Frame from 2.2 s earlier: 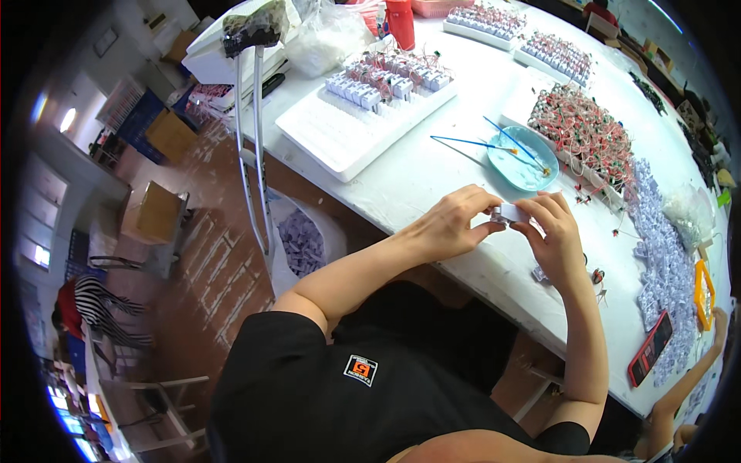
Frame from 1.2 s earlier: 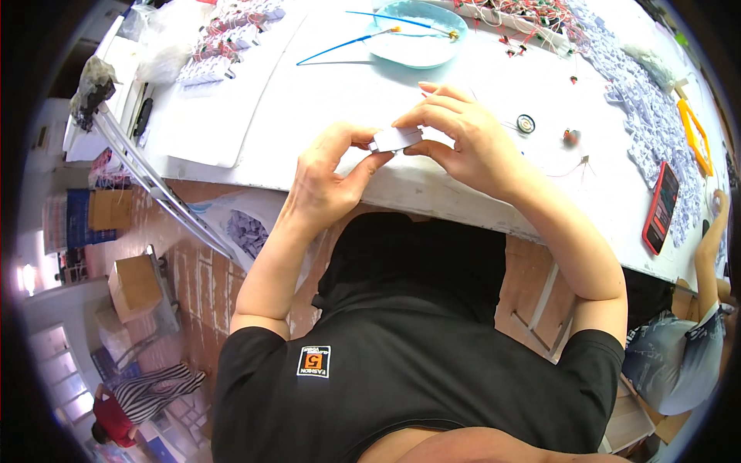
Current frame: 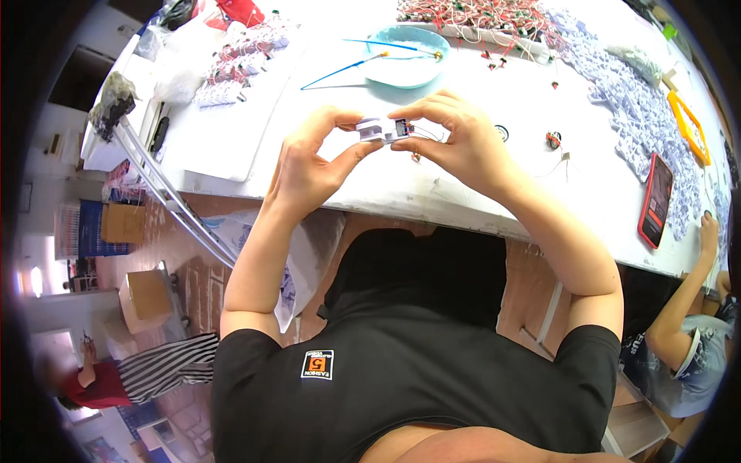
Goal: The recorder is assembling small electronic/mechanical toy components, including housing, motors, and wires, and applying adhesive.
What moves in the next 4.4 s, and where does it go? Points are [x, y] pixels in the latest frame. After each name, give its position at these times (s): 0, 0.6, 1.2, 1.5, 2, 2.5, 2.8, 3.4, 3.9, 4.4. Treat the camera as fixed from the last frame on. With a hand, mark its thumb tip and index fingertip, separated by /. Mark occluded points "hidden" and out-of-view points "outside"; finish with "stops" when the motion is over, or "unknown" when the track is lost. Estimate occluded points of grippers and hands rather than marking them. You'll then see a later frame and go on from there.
grey gearbox assembly with wires and speaker: [384, 130] [374, 132] [256, 134] [222, 94] [177, 63] [171, 60] [186, 49] [191, 99] [196, 104] [206, 104]
left hand: [373, 145]/[363, 120] [332, 115]/[349, 113] [237, 125]/[259, 129] [206, 99]/[218, 95] [162, 48]/[175, 37] [166, 24]/[174, 19] [173, 47]/[180, 42] [179, 106]/[182, 94] [185, 111]/[188, 99] [193, 111]/[195, 100]
right hand: [400, 148]/[396, 118] [389, 144]/[383, 115] [277, 126]/[248, 122] [264, 96]/[250, 52] [302, 108]/[289, 90] [249, 99]/[248, 95] [262, 68]/[258, 65] [255, 75]/[254, 76] [260, 76]/[259, 75] [266, 79]/[269, 78]

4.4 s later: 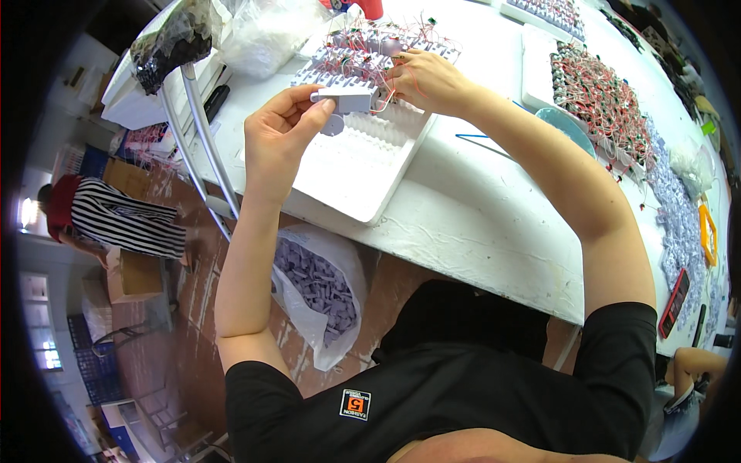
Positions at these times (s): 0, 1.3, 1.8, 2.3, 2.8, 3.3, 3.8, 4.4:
grey gearbox assembly with wires and speaker: [345, 102] [337, 75] [324, 89] [328, 98] [326, 105] [339, 62] [367, 86] [372, 97]
left hand: [325, 104]/[325, 88] [320, 76]/[319, 66] [306, 92]/[304, 80] [310, 101]/[309, 88] [310, 109]/[308, 96] [323, 63]/[318, 52] [356, 85]/[348, 81] [372, 90]/[358, 82]
right hand: [396, 94]/[397, 94] [407, 89]/[399, 87] [389, 90]/[395, 92] [385, 91]/[382, 89] [388, 94]/[389, 94] [417, 66]/[408, 48] [389, 58]/[371, 49] [392, 88]/[388, 86]

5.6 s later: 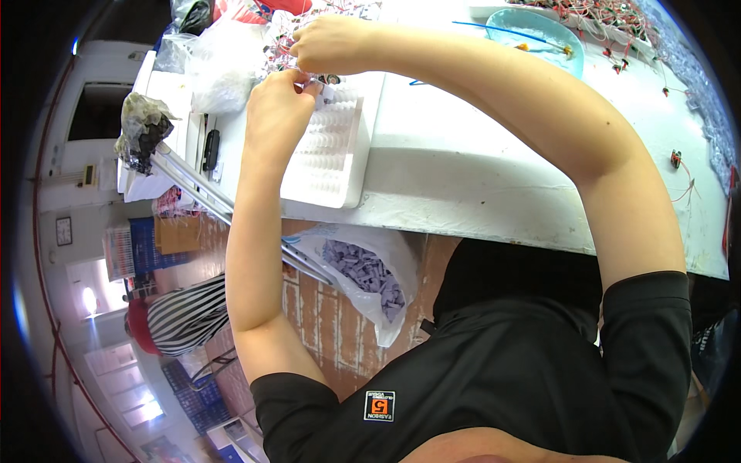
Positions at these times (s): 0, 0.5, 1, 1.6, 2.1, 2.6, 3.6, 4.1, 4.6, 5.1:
grey gearbox assembly with wires and speaker: [313, 88] [317, 91] [312, 95] [304, 97] [305, 98] [306, 90] [311, 86] [308, 87] [292, 102] [295, 110]
left hand: [314, 86]/[305, 81] [312, 87]/[303, 83] [305, 89]/[297, 94] [291, 87]/[288, 96] [291, 91]/[289, 92] [300, 102]/[291, 90] [314, 100]/[301, 95] [300, 99]/[295, 90] [269, 117]/[279, 108] [276, 121]/[277, 102]
right hand: [320, 64]/[319, 64] [311, 64]/[308, 63] [312, 63]/[309, 61] [332, 99]/[326, 81] [327, 104]/[332, 90] [326, 80]/[317, 68] [334, 64]/[314, 64] [330, 59]/[306, 52] outside/[291, 454] outside

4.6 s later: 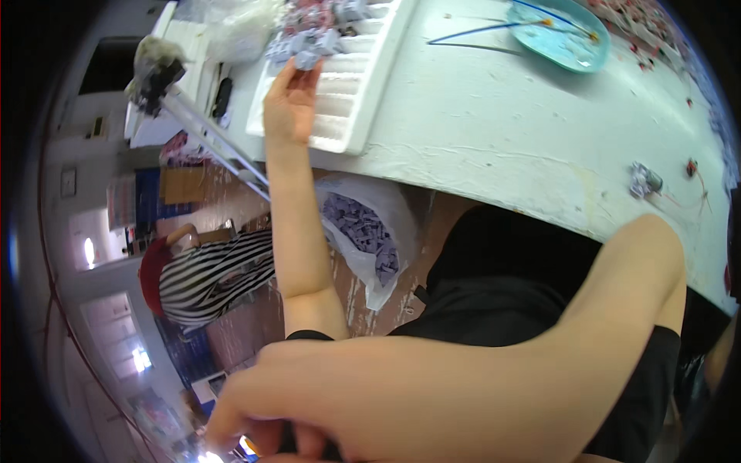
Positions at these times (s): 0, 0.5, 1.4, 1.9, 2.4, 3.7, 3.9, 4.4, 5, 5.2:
grey gearbox assembly with wires and speaker: [309, 51] [312, 58] [329, 34] [334, 36] [342, 35] [339, 41] stops
left hand: [284, 64]/[295, 56] [291, 68]/[294, 50] [333, 39]/[313, 31] [334, 35]/[318, 31] [348, 36]/[329, 32] [327, 67]/[321, 58] [341, 71]/[335, 59] [343, 72]/[339, 63] stops
right hand: [277, 433]/[246, 394] [307, 461]/[286, 445] outside outside outside [362, 431]/[356, 405] [363, 399]/[354, 380] unknown

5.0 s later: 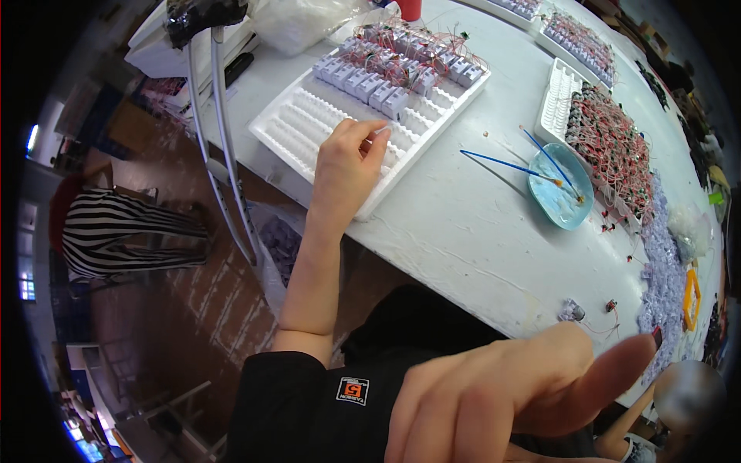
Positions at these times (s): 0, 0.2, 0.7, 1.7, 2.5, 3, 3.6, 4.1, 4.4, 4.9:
left hand: [386, 135]/[383, 124] [383, 134]/[381, 125] [382, 134]/[382, 125] [365, 114]/[363, 102] [380, 114]/[377, 97] [377, 113]/[364, 101] [388, 109]/[374, 105] [391, 109]/[374, 102] [385, 96]/[373, 88] [392, 100]/[385, 98]
right hand: [656, 318]/outside [657, 315]/outside [616, 322]/[555, 376] [351, 322]/[349, 316] [338, 327]/[337, 320] [342, 309]/[350, 296] [404, 86]/[406, 86] [387, 63]/[390, 65] [451, 116]/[444, 106] [521, 383]/[528, 373]

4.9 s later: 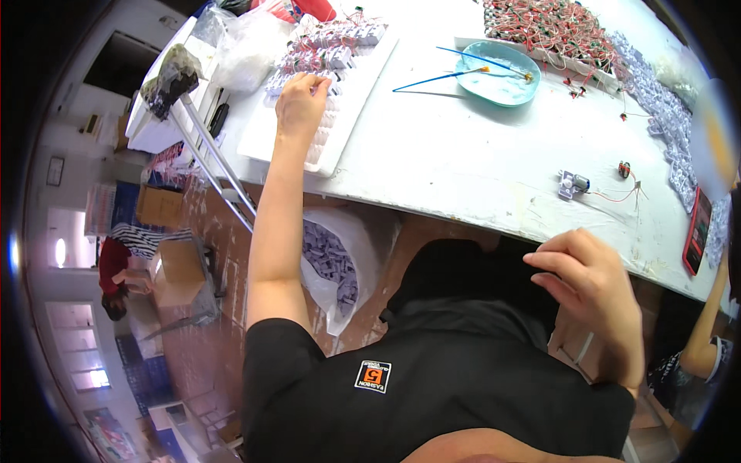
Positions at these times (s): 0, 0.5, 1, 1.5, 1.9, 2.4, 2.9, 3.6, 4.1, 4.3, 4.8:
grey plastic housing cover: hidden hidden hidden hidden hidden hidden hidden outside [512, 171] [514, 174] [541, 167]
left hand: [329, 83]/[324, 84] [305, 81]/[318, 69] [533, 184]/[540, 163] [514, 125]/[514, 95] [405, 16]/[402, 10] outside [365, 27]/[359, 21] outside [502, 191]/[501, 170] [502, 195]/[504, 172] [526, 186]/[538, 158]
right hand: [539, 280]/[537, 262] [583, 279]/[584, 263] [604, 236]/[608, 225] [591, 215]/[595, 202] [569, 216]/[578, 200] [564, 241]/[579, 224] [569, 248]/[581, 230] [568, 241]/[581, 223] [565, 225]/[578, 215] [563, 228]/[577, 222] [565, 231]/[578, 227]

